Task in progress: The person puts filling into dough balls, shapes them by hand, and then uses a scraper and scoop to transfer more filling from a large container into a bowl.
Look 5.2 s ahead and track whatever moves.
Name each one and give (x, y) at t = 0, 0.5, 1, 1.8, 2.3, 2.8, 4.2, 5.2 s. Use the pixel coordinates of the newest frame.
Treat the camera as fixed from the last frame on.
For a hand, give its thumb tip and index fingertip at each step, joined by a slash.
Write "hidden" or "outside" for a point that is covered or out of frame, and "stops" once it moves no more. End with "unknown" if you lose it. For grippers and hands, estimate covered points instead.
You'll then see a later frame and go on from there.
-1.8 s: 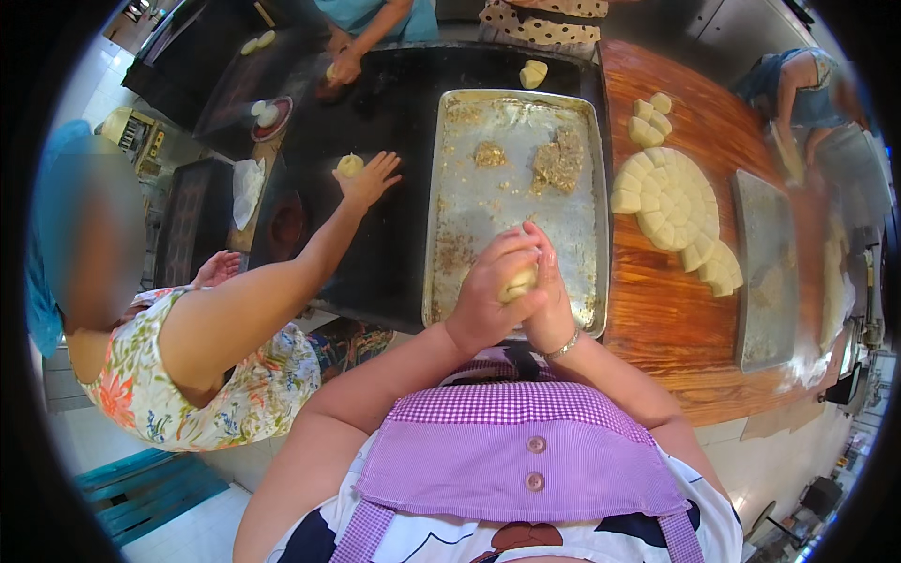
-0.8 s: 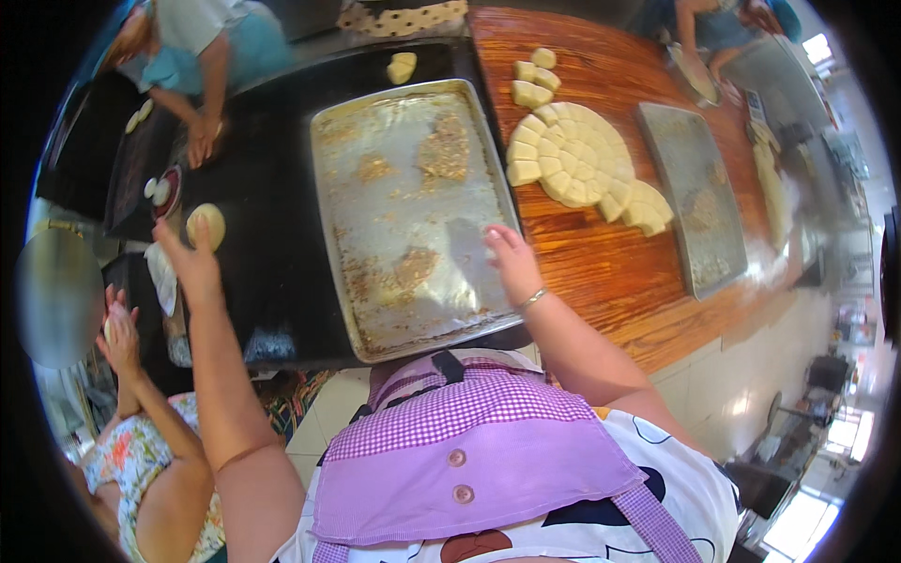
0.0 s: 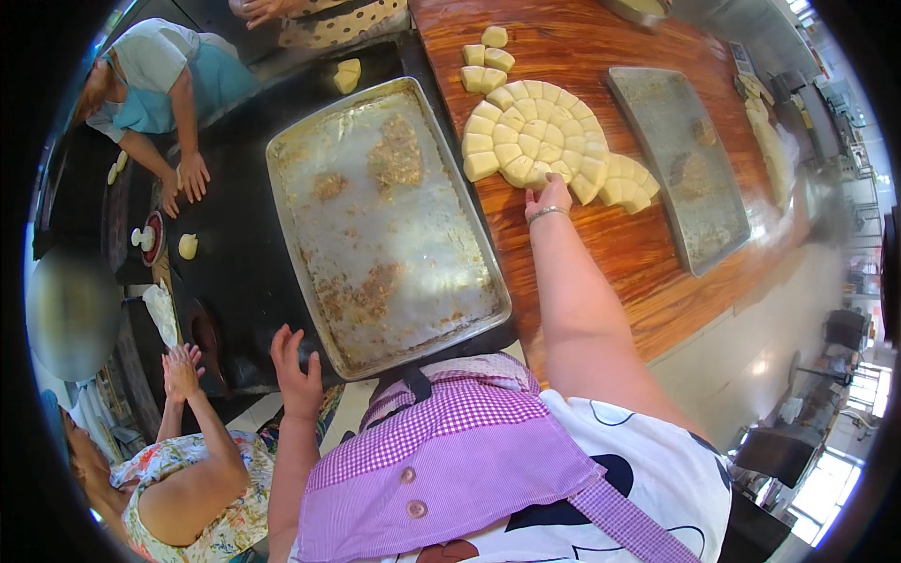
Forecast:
pale dough piece: hidden hidden hidden hidden hidden (547, 156) (552, 303) (546, 296)
pale dough piece: (518, 172) (513, 170) (500, 175) hidden hidden hidden (590, 269) (590, 269)
pale dough piece: (539, 176) (534, 174) (556, 204) (590, 254) stops
small pale dough wedge: hidden (560, 173) (560, 173) (552, 172) (546, 168) (585, 229) stops
left hand: (312, 356)/(300, 334) (328, 351)/(321, 329) (340, 347)/(340, 334) (361, 344)/(361, 329) (356, 350)/(355, 338) (363, 348)/(363, 334) (368, 340)/(371, 325) (376, 350)/(379, 337)
right hand: (550, 173)/(548, 175) (513, 163)/(540, 179) (479, 183)/(513, 169) (555, 160)/(556, 163) (552, 155)/(547, 167) (543, 163)/(549, 164) (548, 314)/(575, 289) (515, 280)/(536, 247)

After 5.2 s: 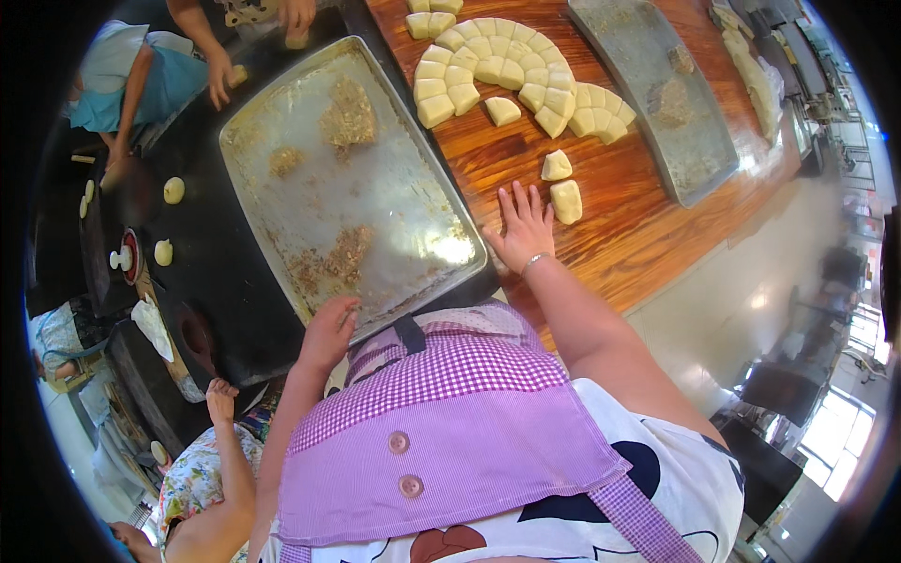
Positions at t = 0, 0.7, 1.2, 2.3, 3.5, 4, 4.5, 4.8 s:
pale dough piece: (524, 239) (538, 251) (527, 250) (339, 333) (334, 281) (330, 273) (331, 268) (326, 257)
brown lump of nut filling: (353, 245) (353, 245) (353, 245) (356, 239) (327, 280) (335, 284) (326, 274) (320, 269)
left hand: (354, 319)/(355, 305) (364, 328)/(363, 311) (364, 328)/(362, 311) (308, 325)/(326, 298) (308, 274)/(320, 253) (329, 271)/(325, 251) (294, 275)/(308, 240) (322, 262)/(312, 237)
right hand: (489, 226)/(507, 188) (486, 255)/(498, 213) (533, 237)/(543, 213) (379, 236)/(349, 212) (350, 238)/(325, 259) (344, 247)/(332, 244) (347, 234)/(328, 225) (325, 243)/(317, 225)

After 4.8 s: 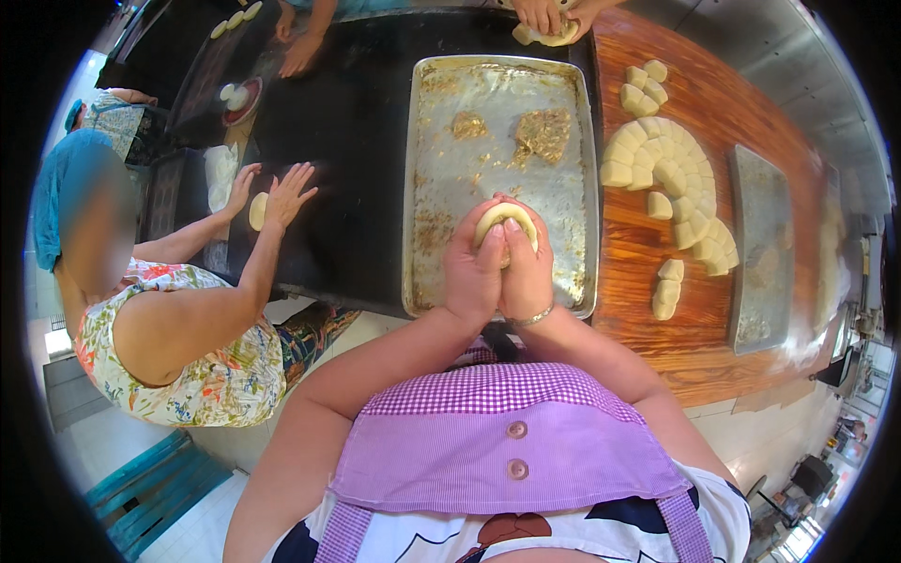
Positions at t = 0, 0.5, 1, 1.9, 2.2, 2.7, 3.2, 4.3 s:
pale dough piece: (505, 231) (522, 223) (513, 207) (508, 202) (530, 186) (526, 183) (508, 221) (482, 284)
brown lump of nut filling: (504, 236) (519, 225) (513, 206) (529, 185) (534, 178) (535, 176) (513, 215) hidden
left hand: (500, 232)/(497, 206) (497, 211)/(507, 188) (510, 202)/(511, 180) (500, 206)/(510, 187) (503, 169)/(515, 156) (495, 168)/(503, 148) (485, 199)/(508, 180) (500, 298)/(508, 256)
right hand: (518, 219)/(507, 199) (536, 207)/(520, 193) (524, 207)/(524, 188) (510, 200)/(508, 185) (541, 172)/(537, 162) (543, 173)/(526, 163) (528, 201)/(510, 183) (520, 223)/(465, 223)

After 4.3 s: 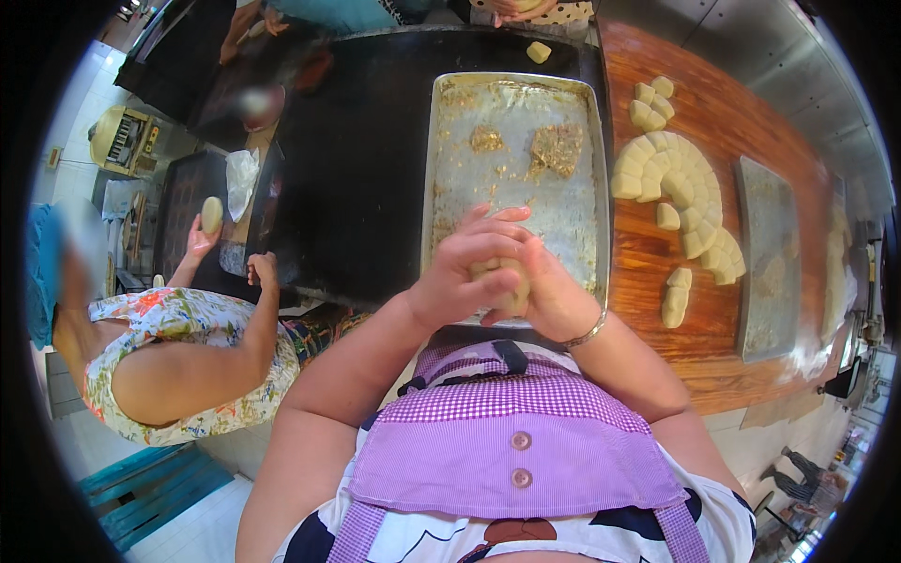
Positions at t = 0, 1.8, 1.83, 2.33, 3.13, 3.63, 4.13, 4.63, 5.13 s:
pale dough piece: (503, 281) (472, 265) (473, 263) (374, 186) (320, 212) stops
pale dough piece: (673, 315) (673, 315) (673, 315) (673, 315) (664, 335) (636, 283) (629, 289) (637, 335) (628, 338)
pale dough piece: (677, 297) (677, 297) (677, 297) (677, 297) (670, 314) (653, 279) (688, 314) stops
left hand: (518, 295)/(526, 259) (485, 272)/(469, 230) (487, 272)/(470, 230) (361, 170)/(365, 156) (484, 240)/(491, 215) (640, 312)/(644, 267) (630, 279)/(637, 259) (603, 307)/(614, 269) (578, 302)/(586, 288)
right hand: (537, 228)/(487, 229) (506, 219)/(450, 232) (505, 222)/(452, 231) (551, 229)/(535, 224) (673, 311)/(665, 306) (668, 287)/(662, 263) (658, 318)/(699, 300) (628, 330)/(646, 321) (615, 347)/(638, 328)

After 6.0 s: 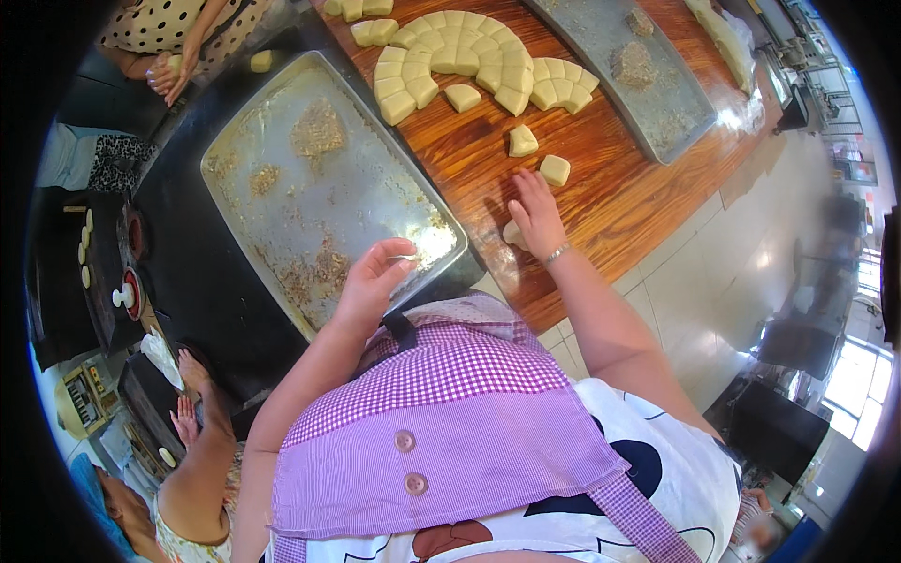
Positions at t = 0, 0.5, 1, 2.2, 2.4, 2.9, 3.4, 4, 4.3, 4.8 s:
pale dough piece: (515, 234) (505, 225) (519, 231) (509, 221) (503, 235) (513, 237) (288, 310) (255, 344) (247, 335) (276, 294)
brown lump of nut filling: (331, 266) (331, 266) (331, 266) (331, 266) (331, 266) (331, 266) (324, 266) (316, 265) (303, 302) (333, 265)
left hand: (408, 267)/(411, 250) (406, 265)/(409, 250) (405, 276)/(408, 263) (470, 255)/(458, 209) (449, 263)/(444, 216) (399, 256)/(400, 232) (281, 289)/(320, 267) (253, 321)/(282, 296) (262, 293)/(290, 271) (304, 263)/(305, 246)
right hand: (506, 214)/(517, 183) (481, 208)/(494, 174) (473, 225)/(477, 190) (479, 209)/(486, 176) (489, 210)/(498, 175) (531, 239)/(554, 225) (352, 285)/(353, 269) (320, 291)/(300, 259) (316, 329)/(266, 278) (329, 226)/(307, 240)

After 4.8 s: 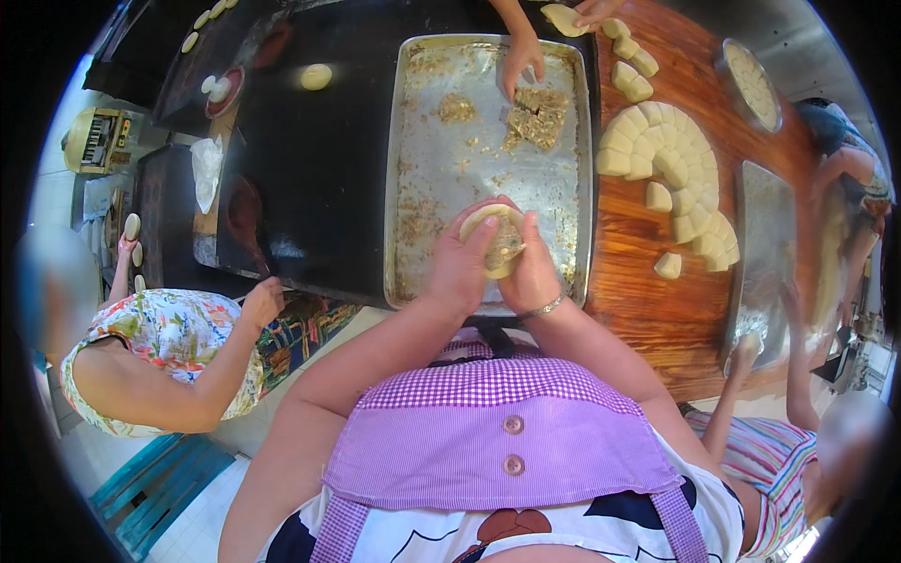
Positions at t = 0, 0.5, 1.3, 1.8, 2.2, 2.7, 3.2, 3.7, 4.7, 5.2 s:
pale dough piece: (494, 238) (505, 215) (545, 186) (543, 192) (525, 191) (492, 194) (498, 203) (513, 214) (509, 211) (526, 216)
brown lump of nut filling: (501, 241) (514, 223) hidden hidden (520, 192) (483, 186) (492, 198) (496, 201) (505, 209) hidden
left hand: (490, 220)/(496, 206) (504, 203)/(508, 189) (551, 183)/(541, 163) (540, 189)/(536, 172) (508, 179)/(519, 160) (459, 174)/(491, 170) (475, 186)/(494, 178) (505, 207)/(510, 191) (482, 192)/(502, 184) (505, 217)/(513, 190)
right hand: (536, 212)/(495, 201) (540, 196)/(517, 184) (563, 178)/(544, 166) (545, 185)/(535, 167) (537, 180)/(525, 166) (521, 218)/(529, 194) (537, 230)/(544, 215) (519, 213)/(516, 189) (511, 231)/(523, 181) (524, 214)/(528, 197)

